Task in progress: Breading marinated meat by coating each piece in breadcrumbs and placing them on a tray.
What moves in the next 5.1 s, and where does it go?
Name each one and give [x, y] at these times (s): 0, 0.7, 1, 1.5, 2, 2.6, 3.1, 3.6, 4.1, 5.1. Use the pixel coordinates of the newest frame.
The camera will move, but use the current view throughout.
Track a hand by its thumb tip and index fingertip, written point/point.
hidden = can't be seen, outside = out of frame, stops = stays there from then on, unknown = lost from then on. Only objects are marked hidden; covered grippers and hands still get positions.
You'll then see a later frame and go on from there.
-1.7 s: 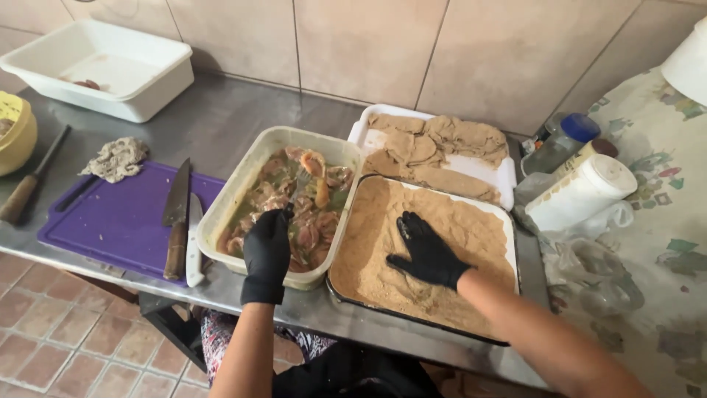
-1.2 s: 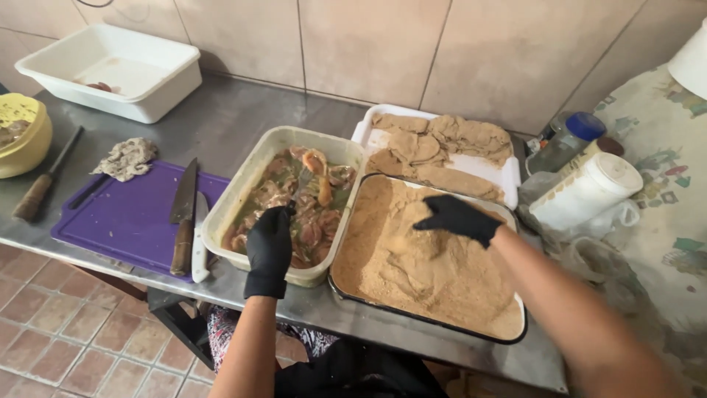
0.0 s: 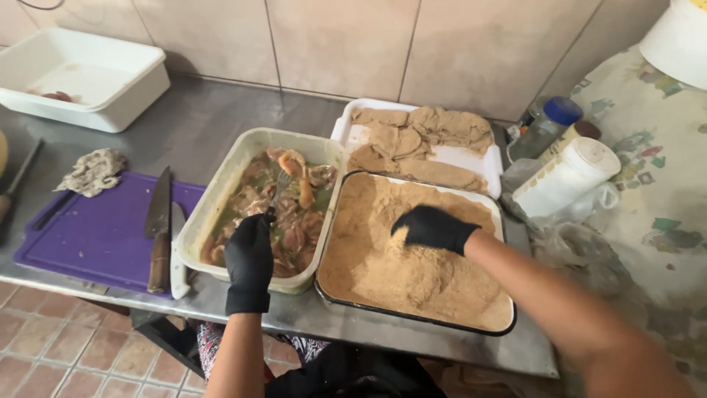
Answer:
large breaded meat cutlet: [415, 269] [413, 246] [412, 244] [412, 246] [404, 236] [393, 234] [390, 245] [396, 252] [398, 235] [407, 233]
right hand: [395, 245]/[390, 232] [392, 238]/[396, 209] [388, 249]/[395, 214] [405, 231]/[415, 206] [428, 237]/[424, 216] [426, 256]/[427, 245] [359, 231]/[375, 196] [364, 263]/[374, 218] [379, 207]/[396, 194] [369, 301]/[353, 268]

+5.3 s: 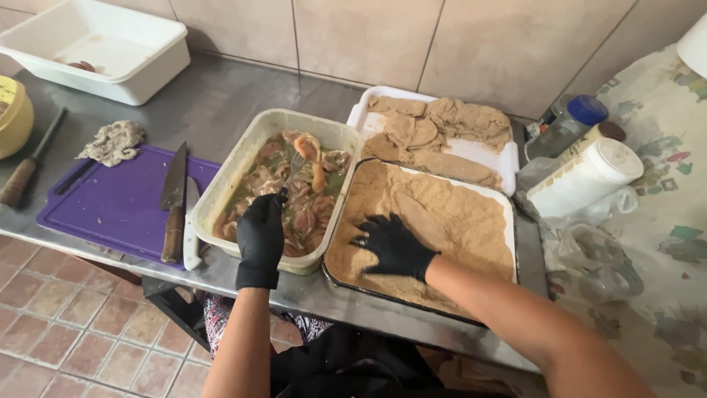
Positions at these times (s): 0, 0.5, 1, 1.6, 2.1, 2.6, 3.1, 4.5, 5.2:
large breaded meat cutlet: [420, 221] [420, 221] [420, 227] [427, 244] [426, 231] [412, 227] [404, 225] [410, 238] [418, 223]
right hand: [361, 272]/[357, 246] [414, 210]/[409, 194] [393, 224]/[401, 191] [404, 229]/[404, 200] [421, 212]/[428, 190] [436, 237]/[434, 217] [448, 253]/[448, 229] [382, 247]/[390, 205] [405, 206]/[413, 183]

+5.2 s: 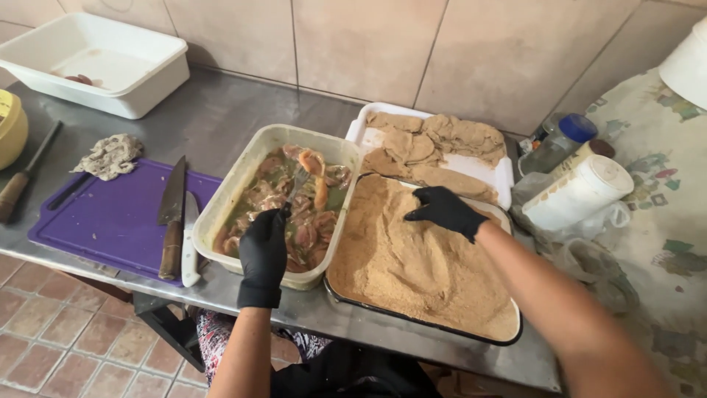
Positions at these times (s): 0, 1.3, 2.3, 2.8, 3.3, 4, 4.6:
metal fork: [293, 195] [294, 190] [306, 180] [406, 197] [414, 266] [295, 190] [294, 188]
large breaded meat cutlet: [418, 235] [454, 176] stops
marinated meat slice: [316, 171] [315, 170] [333, 156] [444, 193] [447, 265] [439, 221] [404, 232]
left hand: [281, 214]/[283, 212] [277, 212]/[285, 206] [293, 200]/[297, 198] [388, 210]/[393, 201] [385, 278]/[401, 265] [286, 210]/[283, 204] [286, 209]/[284, 203]
right hand: [405, 219]/[412, 196] [484, 167]/[496, 176] [401, 297]/[404, 251] [458, 234]/[465, 225] [431, 232]/[441, 219] [438, 201]/[443, 187] [407, 284]/[430, 243]

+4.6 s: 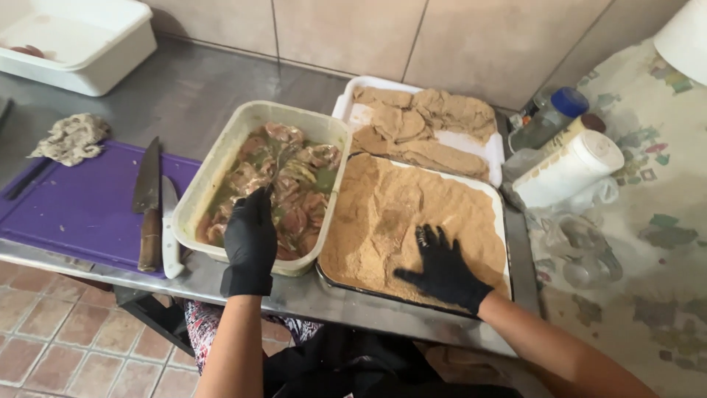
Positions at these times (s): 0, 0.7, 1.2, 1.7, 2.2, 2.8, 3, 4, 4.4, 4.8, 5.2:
metal fork: [275, 175] [275, 176] [274, 175] [280, 186] hidden hidden hidden hidden hidden [290, 160] [300, 165]
marinated meat slice: [392, 219] [392, 219] [392, 219] [390, 238] [392, 223] [391, 221] [391, 222] [391, 224] [390, 221] [390, 224] [380, 232]
narrow marinated meat slice: hidden hidden hidden hidden hidden hidden hidden hidden hidden [323, 158] [325, 137]
left hand: [268, 197]/[265, 191] [267, 199]/[263, 192] [269, 198]/[266, 191] [272, 200]/[271, 194] [295, 165]/[297, 168] [278, 161]/[273, 168] [257, 150]/[264, 156] [266, 156]/[270, 156] [290, 168]/[286, 176] [278, 162]/[283, 168] [290, 170]/[287, 176]
right hand: [396, 269]/[418, 227] [403, 269]/[436, 221] [402, 213]/[407, 191] [360, 234]/[378, 194] [369, 229]/[382, 189] [367, 228]/[380, 187] [367, 229]/[380, 188] [367, 228]/[379, 188] [366, 227]/[379, 188] [365, 228]/[379, 188] [351, 240]/[363, 199]

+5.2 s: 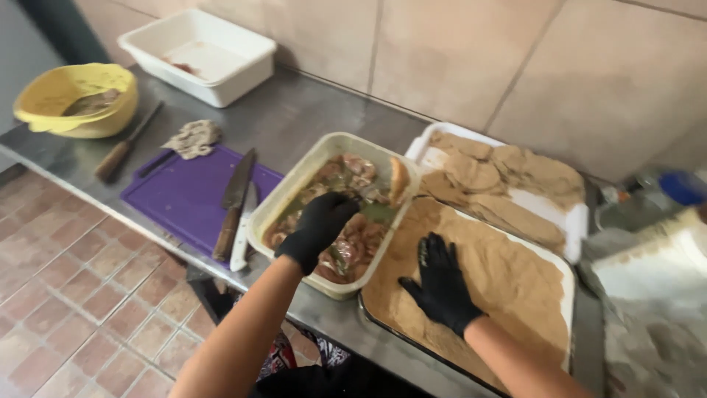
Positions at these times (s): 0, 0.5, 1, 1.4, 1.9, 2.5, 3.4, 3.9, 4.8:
metal fork: [369, 200] [353, 209] [351, 210] [352, 211] [352, 213] [358, 211] stops
marinated meat slice: [433, 282] [459, 283] [460, 280] [464, 270] [445, 255] [484, 273] [495, 273] [527, 243] [474, 279]
narrow marinated meat slice: [398, 179] [379, 189] [375, 191] [378, 191] [379, 194] [384, 193] stops
left hand: [359, 203]/[355, 207] [344, 226]/[339, 223] [343, 227]/[337, 225] [344, 228]/[339, 226] [346, 229]/[340, 227] [348, 230]/[342, 227] stops
right hand: [402, 281]/[422, 243] [435, 272]/[459, 243] [454, 258]/[478, 235] [488, 280]/[487, 261] [401, 239]/[408, 222] [454, 270]/[471, 241] [481, 256]/[499, 252] [510, 258]/[527, 243] [463, 254]/[478, 237]

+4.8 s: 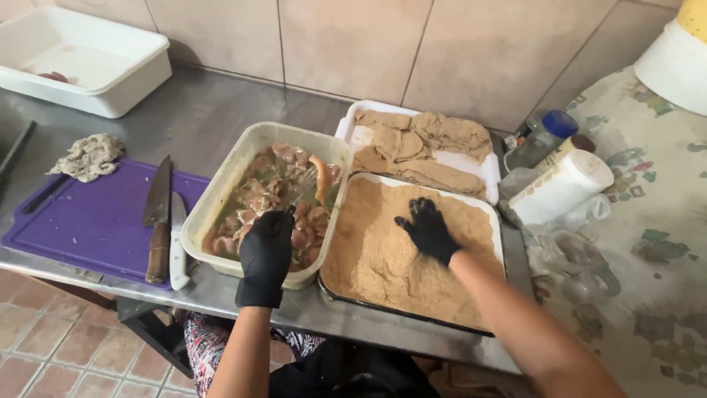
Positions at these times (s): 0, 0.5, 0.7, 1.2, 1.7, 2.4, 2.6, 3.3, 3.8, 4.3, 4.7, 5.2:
right hand: [402, 216]/[412, 198] [373, 250]/[395, 213] [387, 238]/[402, 216] [408, 213]/[417, 198] [428, 271]/[425, 259] [399, 260]/[394, 246] [405, 228]/[408, 200] [381, 243]/[393, 210] [406, 223]/[421, 204] [430, 239]/[424, 223] [425, 294]/[434, 246] [392, 220]/[386, 202]

